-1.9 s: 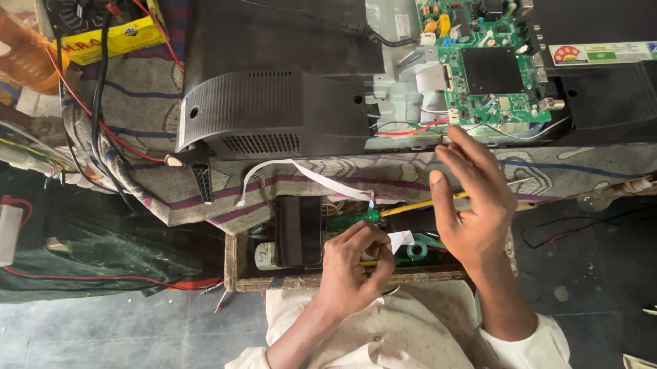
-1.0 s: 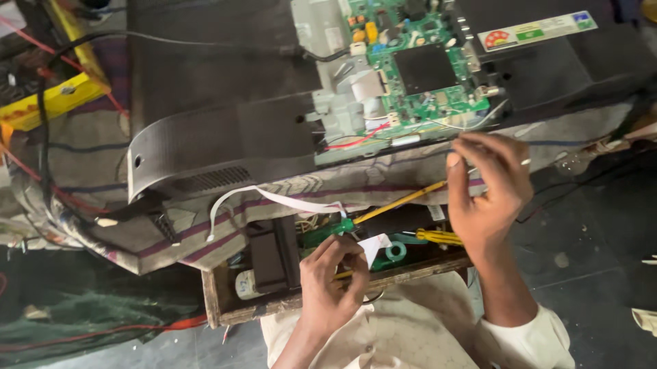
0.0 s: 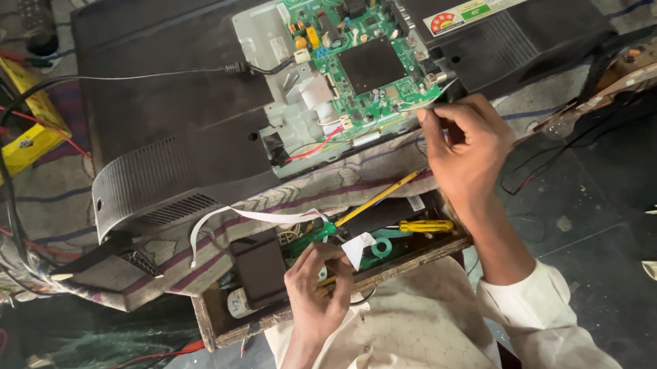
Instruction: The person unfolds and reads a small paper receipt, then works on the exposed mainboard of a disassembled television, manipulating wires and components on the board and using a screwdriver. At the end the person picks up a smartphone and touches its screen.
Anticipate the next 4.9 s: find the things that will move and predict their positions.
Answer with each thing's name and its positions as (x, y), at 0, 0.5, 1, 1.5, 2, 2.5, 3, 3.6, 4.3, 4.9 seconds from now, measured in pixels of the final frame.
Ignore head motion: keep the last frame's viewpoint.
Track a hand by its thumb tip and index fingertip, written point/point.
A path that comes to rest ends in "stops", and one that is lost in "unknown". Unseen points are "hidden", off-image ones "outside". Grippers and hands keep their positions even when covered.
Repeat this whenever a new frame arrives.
right hand: (423, 111)/(434, 109) (426, 110)/(440, 117) (412, 145)/(418, 118) (408, 146)/(430, 106) (436, 138)/(456, 115) (465, 124)/(492, 92) (473, 101)/(472, 80) (484, 104)/(507, 67) (468, 116)/(500, 75) (460, 117)/(492, 70)

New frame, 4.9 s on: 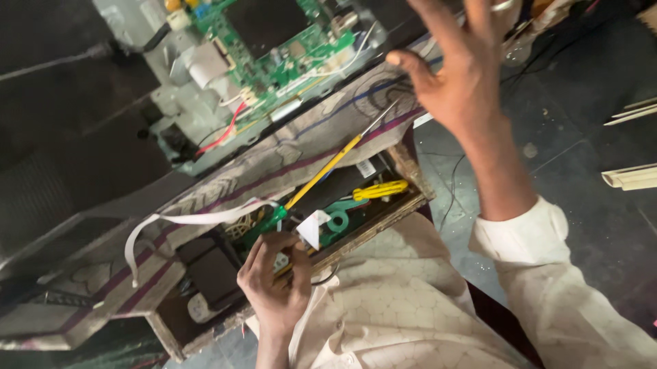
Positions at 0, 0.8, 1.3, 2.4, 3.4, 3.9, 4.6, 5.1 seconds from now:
black television with exposed mainboard: (159, 68) (159, 68) (159, 68) (159, 68) (177, 117) (152, 80) (116, 85) (104, 116)
left hand: (296, 246)/(294, 239) (297, 244)/(295, 237) (297, 243)/(295, 236) (297, 247)/(292, 241) (142, 206)/(182, 195) (146, 202)/(176, 186) (121, 211)/(136, 191) (120, 211)/(125, 191)
right hand: (390, 60)/outside (454, 25)/(432, 39) (439, 34)/(421, 48) (354, 104)/(352, 108) (347, 114)/(354, 110) (331, 129)/(333, 120) (99, 240)/outside (81, 240)/outside

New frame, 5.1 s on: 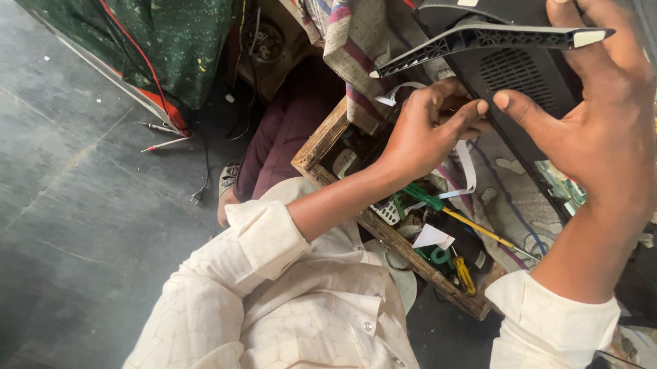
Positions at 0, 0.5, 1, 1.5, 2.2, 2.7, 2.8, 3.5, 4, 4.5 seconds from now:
black television with exposed mainboard: (560, 87) (562, 79) (562, 78) (561, 83) (545, 84) (546, 89) (546, 93) (536, 104) (521, 100) (542, 139)
left hand: (479, 105)/(483, 98) (478, 101)/(485, 96) (478, 97)/(484, 97) (476, 104)/(483, 109) outside/(402, 29) (431, 4)/(425, 42) (430, 6)/(424, 44) (428, 114)/(417, 121) (455, 103)/(453, 126) (469, 128)/(459, 141)
right hand: (498, 100)/(552, 21) (499, 99)/(550, 9) (498, 98)/outside (499, 105)/(548, 9) (484, 114)/(533, 16) (485, 112)/(535, 19) (485, 112)/(537, 21) (481, 145)/(565, 101) (485, 153)/(556, 105) (550, 245)/(630, 228)

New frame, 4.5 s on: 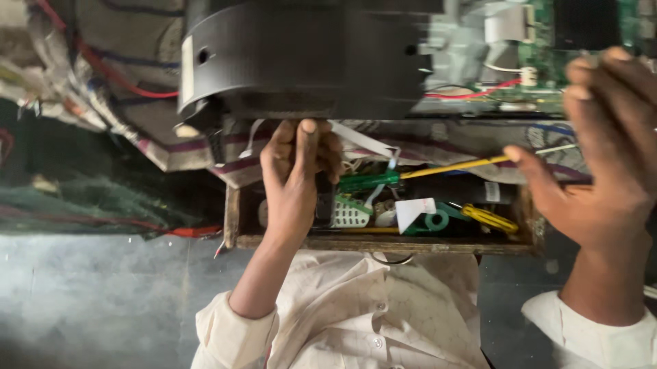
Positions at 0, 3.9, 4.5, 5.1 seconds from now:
black television with exposed mainboard: (421, 46) outside stops
left hand: (306, 124)/(323, 132) (350, 169)/(358, 169) (359, 174)/(364, 179) (357, 177)/(361, 182)
right hand: (520, 149)/(569, 83) outside outside outside

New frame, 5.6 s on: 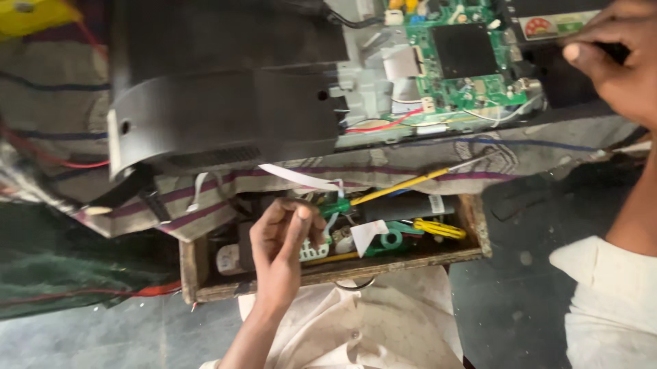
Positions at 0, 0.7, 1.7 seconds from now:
right hand: (573, 50)/(572, 48) (575, 50)/(586, 41) (579, 122)/(592, 36)

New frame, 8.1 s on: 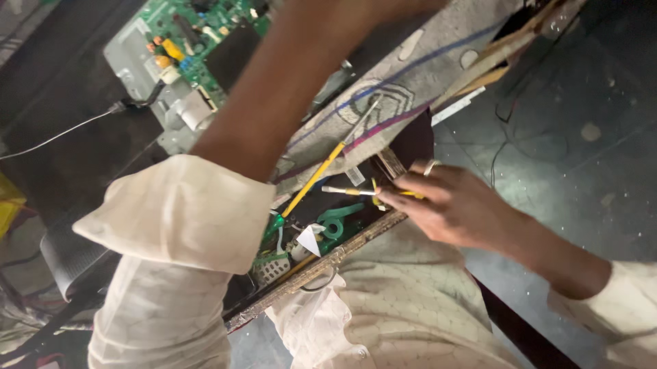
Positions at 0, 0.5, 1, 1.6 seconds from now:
right hand: (413, 210)/(387, 193) (480, 42)/outside (471, 2)/outside outside

